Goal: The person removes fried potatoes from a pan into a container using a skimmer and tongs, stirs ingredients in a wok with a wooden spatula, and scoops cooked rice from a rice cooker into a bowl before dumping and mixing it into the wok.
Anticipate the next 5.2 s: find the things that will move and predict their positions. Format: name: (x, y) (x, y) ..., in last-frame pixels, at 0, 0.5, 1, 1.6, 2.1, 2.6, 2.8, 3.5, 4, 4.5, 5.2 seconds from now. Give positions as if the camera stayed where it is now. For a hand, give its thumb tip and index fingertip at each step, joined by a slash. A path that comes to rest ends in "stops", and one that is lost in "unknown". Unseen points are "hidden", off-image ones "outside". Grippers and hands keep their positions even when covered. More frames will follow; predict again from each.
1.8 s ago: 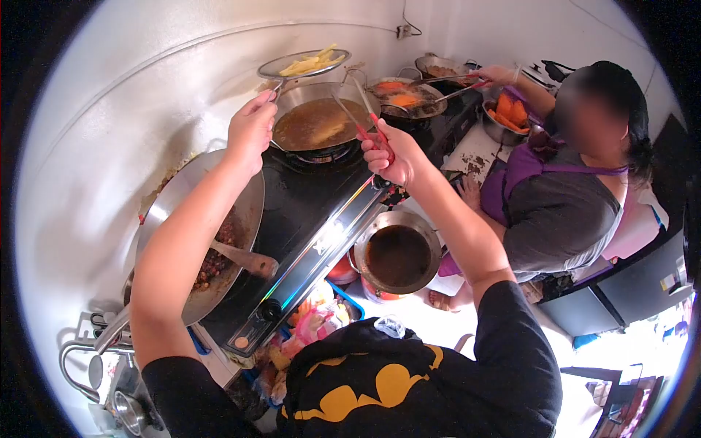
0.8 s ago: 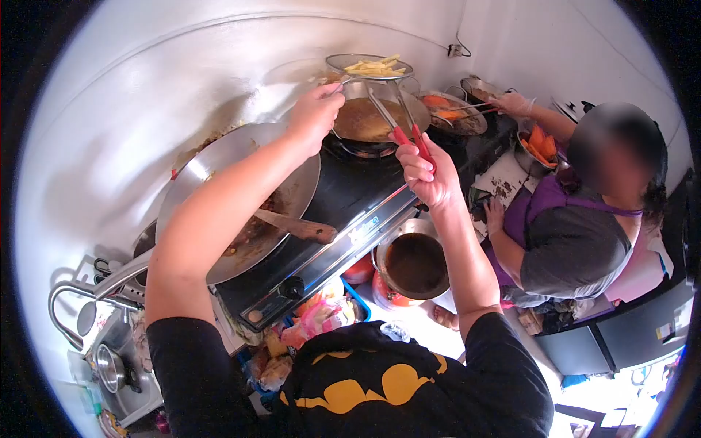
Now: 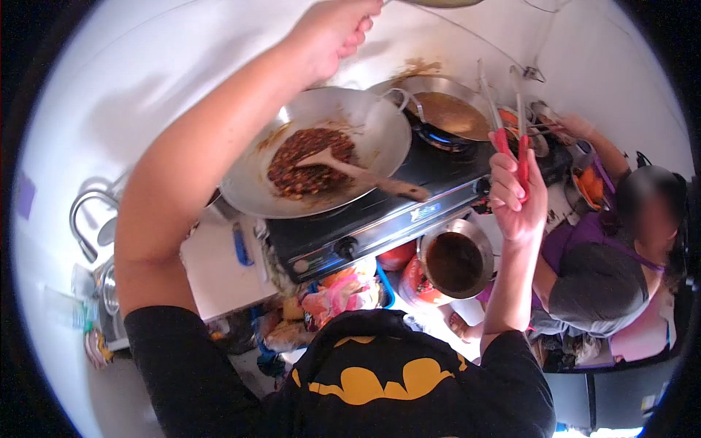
wire mesh skimmer: (440, 2) (205, 50) (101, 129) (115, 136) (95, 154) outside hidden hidden hidden (84, 323) (82, 300)
red-handled metal tongs: (508, 134) (341, 193) (228, 298) (194, 213) (187, 213) stops
translucent plastic tub: hidden hidden hidden hidden hidden outside outside outside (167, 425) (166, 282) (164, 279)
batch of fried potato strips: (387, 44) (181, 64) (88, 144) (112, 137) (82, 174) hidden hidden hidden (97, 424) (113, 293) (172, 280)
left hand: (381, 7)/(380, 4) (135, 119)/(153, 96) (78, 192)/(91, 164) (106, 194)/(114, 171) (95, 230)/(101, 202) unknown
right hand: (531, 149)/(497, 135) (403, 206)/(337, 195) (268, 301)/(239, 321) (204, 203)/(182, 216) (234, 271)/(220, 276) unknown

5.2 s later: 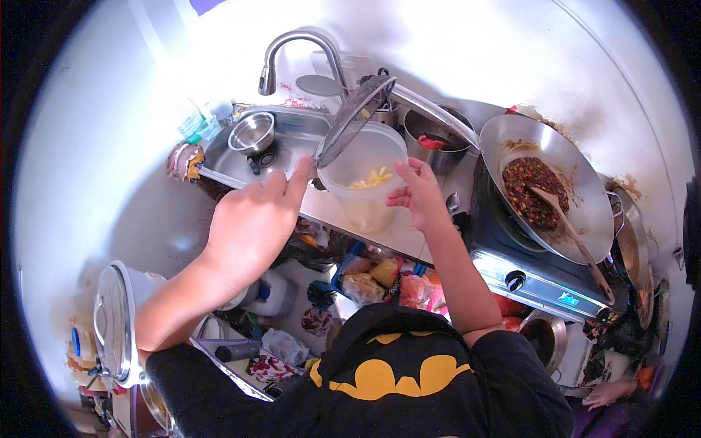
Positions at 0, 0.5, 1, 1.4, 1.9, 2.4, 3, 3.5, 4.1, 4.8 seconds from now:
wire mesh skimmer: (355, 119) (323, 107) (391, 80) (442, 121) stops
translucent plastic tub: (365, 173) (365, 171) (372, 180) (373, 180) (373, 180) (373, 180) (356, 201) (271, 327) (240, 436) hidden
batch of fried potato strips: (371, 180) (372, 180) (383, 194) (385, 194) (385, 194) (385, 194) (354, 222) (271, 351) (262, 433) hidden
left hand: (275, 203)/(298, 160) (252, 180)/(260, 146) (335, 104)/(341, 93) (395, 121)/(402, 118) (390, 129)/(386, 129) (337, 148)/(331, 134) (307, 197)/(310, 174) (198, 336)/(197, 312) (194, 426)/(183, 412) unknown
right hand: (398, 162)/(405, 162) (399, 164)/(404, 163) (410, 180)/(415, 177) (448, 236)/(451, 232) (517, 286)/(526, 291) (513, 291)/(515, 289) (518, 277)/(518, 292) (506, 283)/(519, 266) (434, 298)/(433, 287) unknown

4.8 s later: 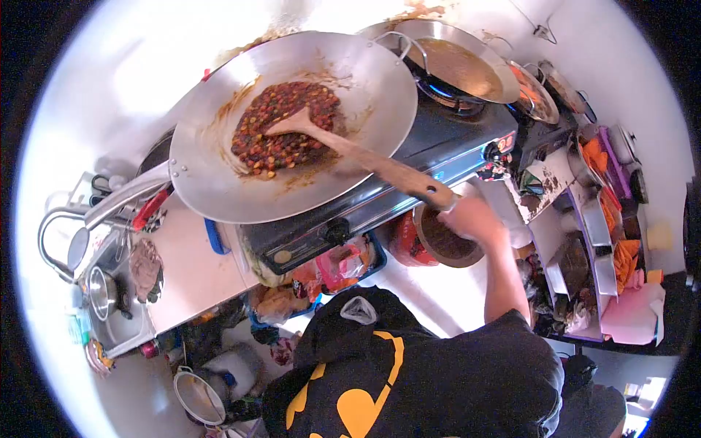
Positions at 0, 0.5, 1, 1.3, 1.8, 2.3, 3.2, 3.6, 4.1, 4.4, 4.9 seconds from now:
wooden spatula: (359, 155) (359, 155) (359, 155) (359, 155) (309, 132) (280, 145) (354, 121) (352, 52) (260, 104) (337, 137) (264, 80)

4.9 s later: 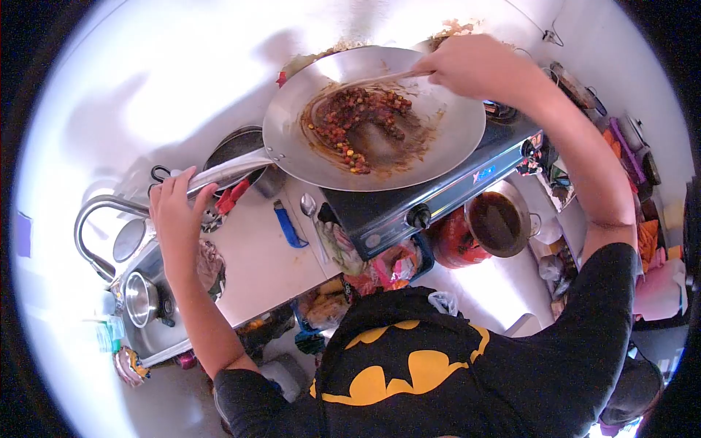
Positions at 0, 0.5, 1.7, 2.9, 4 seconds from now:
wooden spatula: (383, 79) (457, 98) (471, 119) (413, 100) (357, 81)
right hand: (439, 77)/(424, 70) (506, 91)/(491, 81) (550, 105)/(528, 90) (480, 80)/(453, 74) (416, 48)/(404, 49)

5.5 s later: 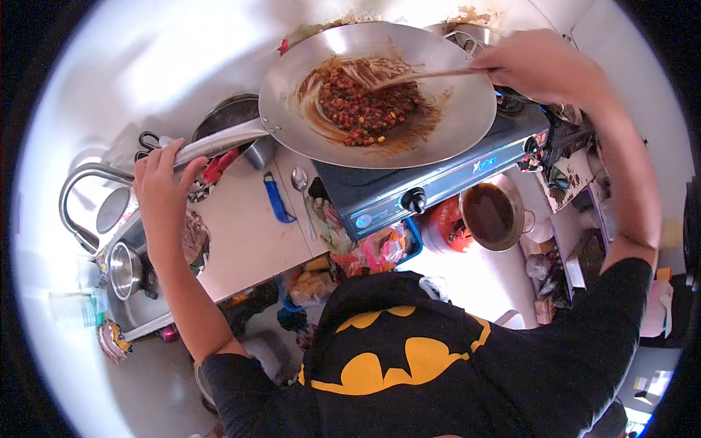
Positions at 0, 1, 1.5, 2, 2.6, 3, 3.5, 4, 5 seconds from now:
wooden spatula: (433, 74) (378, 69) (466, 70) (450, 53) (385, 65) (442, 96) (462, 125) stops
left hand: (198, 160)/(177, 142) (201, 162)/(179, 144) (201, 160)/(179, 140) (199, 158)/(180, 140) (202, 161)/(180, 143) (200, 160)/(180, 142) (362, 282)/(366, 260) (407, 285)/(408, 273) (382, 305)/(390, 297)
right hand: (499, 74)/(480, 61) (454, 64)/(437, 51) (550, 63)/(523, 48) (524, 53)/(508, 40) (446, 33)/(434, 31) (518, 93)/(502, 79) (545, 263)/(533, 253) (413, 278)/(406, 274) (391, 313)/(391, 303)

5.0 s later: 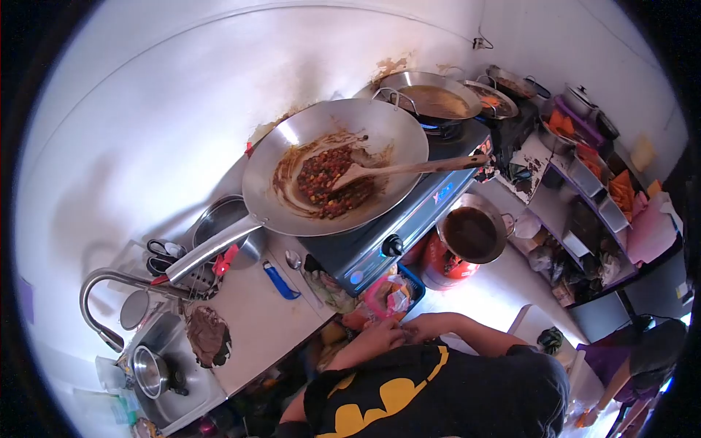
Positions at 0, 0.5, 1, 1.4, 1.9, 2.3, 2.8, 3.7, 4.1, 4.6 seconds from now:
left hand: (397, 343)/(403, 334) (409, 308)/(404, 303) (427, 300)/(421, 302) (422, 296)/(413, 295) (416, 300)/(413, 297) (393, 316)/(389, 312) (394, 320)/(392, 311) (395, 336)/(395, 324) (349, 336)/(355, 318) outside/(364, 437)
right hand: (405, 345)/(403, 338) (417, 309)/(418, 303) (414, 314)/(405, 315) (417, 290)/(413, 302) (418, 302)/(399, 301) (406, 313)/(385, 310) (396, 317)/(387, 317) (400, 319)/(387, 315) (399, 317)/(395, 312) (458, 244)/(441, 215)

